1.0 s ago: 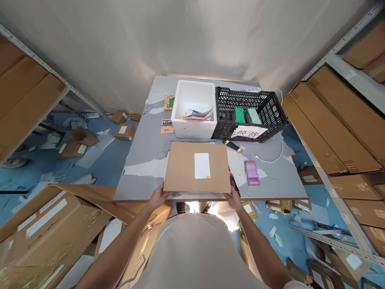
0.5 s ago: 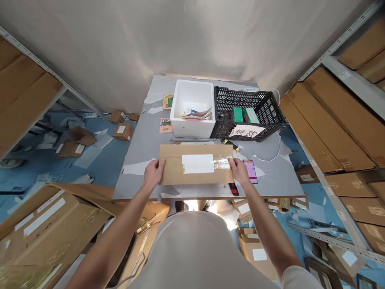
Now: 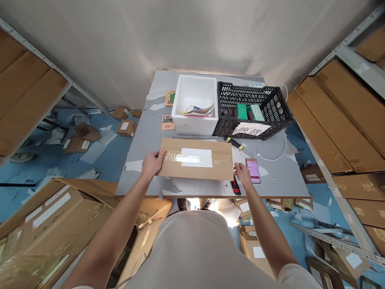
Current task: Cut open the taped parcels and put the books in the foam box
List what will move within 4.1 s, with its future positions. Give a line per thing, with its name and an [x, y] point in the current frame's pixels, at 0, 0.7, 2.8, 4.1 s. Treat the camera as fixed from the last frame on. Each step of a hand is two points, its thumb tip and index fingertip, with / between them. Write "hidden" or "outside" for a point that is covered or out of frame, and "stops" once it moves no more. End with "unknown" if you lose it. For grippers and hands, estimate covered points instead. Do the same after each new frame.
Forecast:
red and black utility knife: [235, 185] [228, 147] hidden [252, 168]
left hand: [164, 151]/[162, 158] [185, 180]/[181, 163] [190, 174]/[182, 157] [197, 173]/[188, 147]
right hand: [233, 165]/[232, 167] [227, 158]/[227, 145] unknown

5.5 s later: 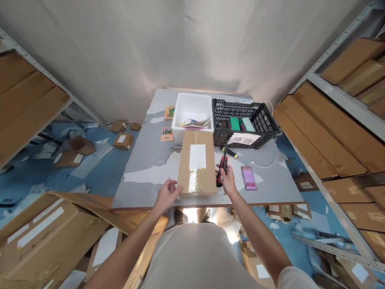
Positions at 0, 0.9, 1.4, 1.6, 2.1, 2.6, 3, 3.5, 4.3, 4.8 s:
taped cardboard box: [197, 164] [197, 163] [194, 163] [192, 163] [192, 161] [192, 161] [192, 163] [191, 160] [197, 170] [195, 175]
red and black utility knife: [223, 165] [231, 187] [233, 160] [239, 174] [239, 176] [242, 177] [245, 178] [251, 193] [235, 173] [229, 169]
left hand: [182, 186]/[177, 184] [182, 148]/[172, 140] [172, 169]/[165, 155] [183, 172]/[181, 155] [190, 177]/[181, 155] [190, 177]/[182, 155] [190, 178]/[182, 155] [191, 175]/[181, 152] [166, 170]/[166, 168] [171, 169]/[171, 167]
right hand: [222, 168]/[222, 166] [232, 187]/[230, 181] [232, 160]/[230, 157] [236, 170]/[236, 162] [237, 174]/[237, 163] [238, 176]/[234, 165] [240, 176]/[233, 166] [249, 190]/[243, 180] [229, 174]/[233, 175] [224, 170]/[226, 170]

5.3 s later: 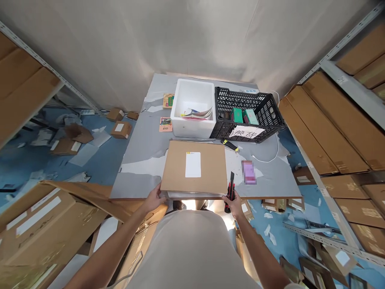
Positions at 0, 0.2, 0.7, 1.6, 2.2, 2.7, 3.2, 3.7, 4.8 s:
taped cardboard box: [195, 168] [196, 166] [198, 160] [197, 150] [198, 151] stops
red and black utility knife: [230, 193] [231, 190] [237, 151] [177, 143] [180, 142] [241, 150] [247, 160] [246, 163] [248, 176]
left hand: [168, 196]/[169, 181] [168, 189]/[168, 180] [168, 153]/[167, 156] [180, 157]/[180, 150] [180, 158]/[179, 151] [181, 156]/[179, 149] [192, 163]/[185, 144] stops
right hand: [223, 196]/[226, 192] [224, 191]/[228, 187] [231, 151]/[234, 155] [184, 145]/[174, 143] [193, 144]/[177, 144] [251, 151]/[236, 148] [249, 162]/[246, 151] [245, 162]/[241, 151] [247, 175]/[242, 163]

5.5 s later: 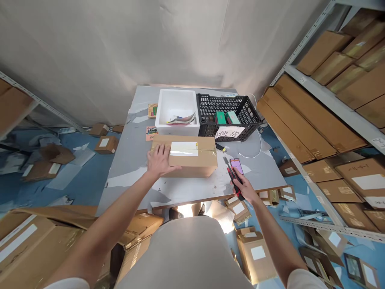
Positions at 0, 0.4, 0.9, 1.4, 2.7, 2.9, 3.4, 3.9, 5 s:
red and black utility knife: [234, 180] [220, 172] [214, 147] [211, 160] [221, 161] [222, 164] [229, 170] [235, 170] [219, 179]
left hand: [179, 164]/[170, 146] [158, 141]/[155, 134] [148, 168]/[146, 170] [171, 184]/[166, 179] [168, 168]/[164, 151] [174, 173]/[164, 152] [175, 174]/[164, 153] [175, 174]/[164, 153] [174, 174]/[171, 165]
right hand: [233, 179]/[232, 168] [221, 170]/[221, 168] [213, 144]/[214, 146] [210, 159]/[210, 158] [218, 158]/[218, 153] [220, 163]/[220, 154] [224, 169]/[218, 160] [233, 170]/[231, 161] [202, 157]/[200, 144]

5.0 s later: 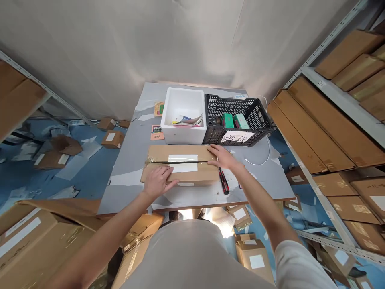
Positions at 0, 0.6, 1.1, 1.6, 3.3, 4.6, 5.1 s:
taped cardboard box: [182, 165] [183, 158] [181, 161] [183, 162] [181, 160] [174, 172] [212, 170]
book with city skyline cover: hidden [176, 166] [176, 166] [176, 166] [163, 161] [218, 142] [13, 240]
white foam wrapping sheet: hidden hidden hidden hidden hidden [286, 132] [180, 142]
left hand: [177, 181]/[175, 170] [176, 176]/[169, 159] [151, 144]/[156, 142] [167, 173]/[163, 146] [151, 157]/[154, 140] [139, 144]/[143, 130] unknown
right hand: [208, 164]/[207, 150] [210, 139]/[218, 127] [212, 174]/[210, 172] [201, 180]/[197, 178] [201, 165]/[193, 152] [237, 163]/[236, 154] [165, 188]/[165, 170]

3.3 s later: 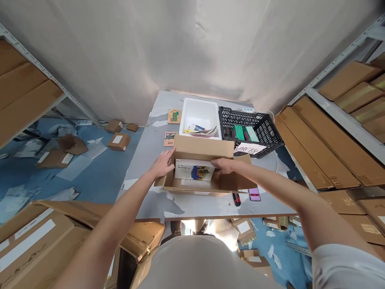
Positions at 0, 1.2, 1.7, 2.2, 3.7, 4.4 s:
taped cardboard box: [197, 168] [199, 180] [240, 181] stops
book with city skyline cover: [195, 170] [293, 163] [176, 236] [162, 215] [273, 179] [309, 241]
white foam wrapping sheet: hidden [308, 148] [223, 146] [222, 156] [156, 208] [156, 208]
left hand: [172, 164]/[176, 147] [179, 153]/[176, 139] unknown
right hand: [219, 175]/[211, 161] [270, 177]/[265, 168] [212, 197]/[205, 180] [206, 189]/[207, 170] [253, 185]/[252, 173] [266, 152]/[254, 144]

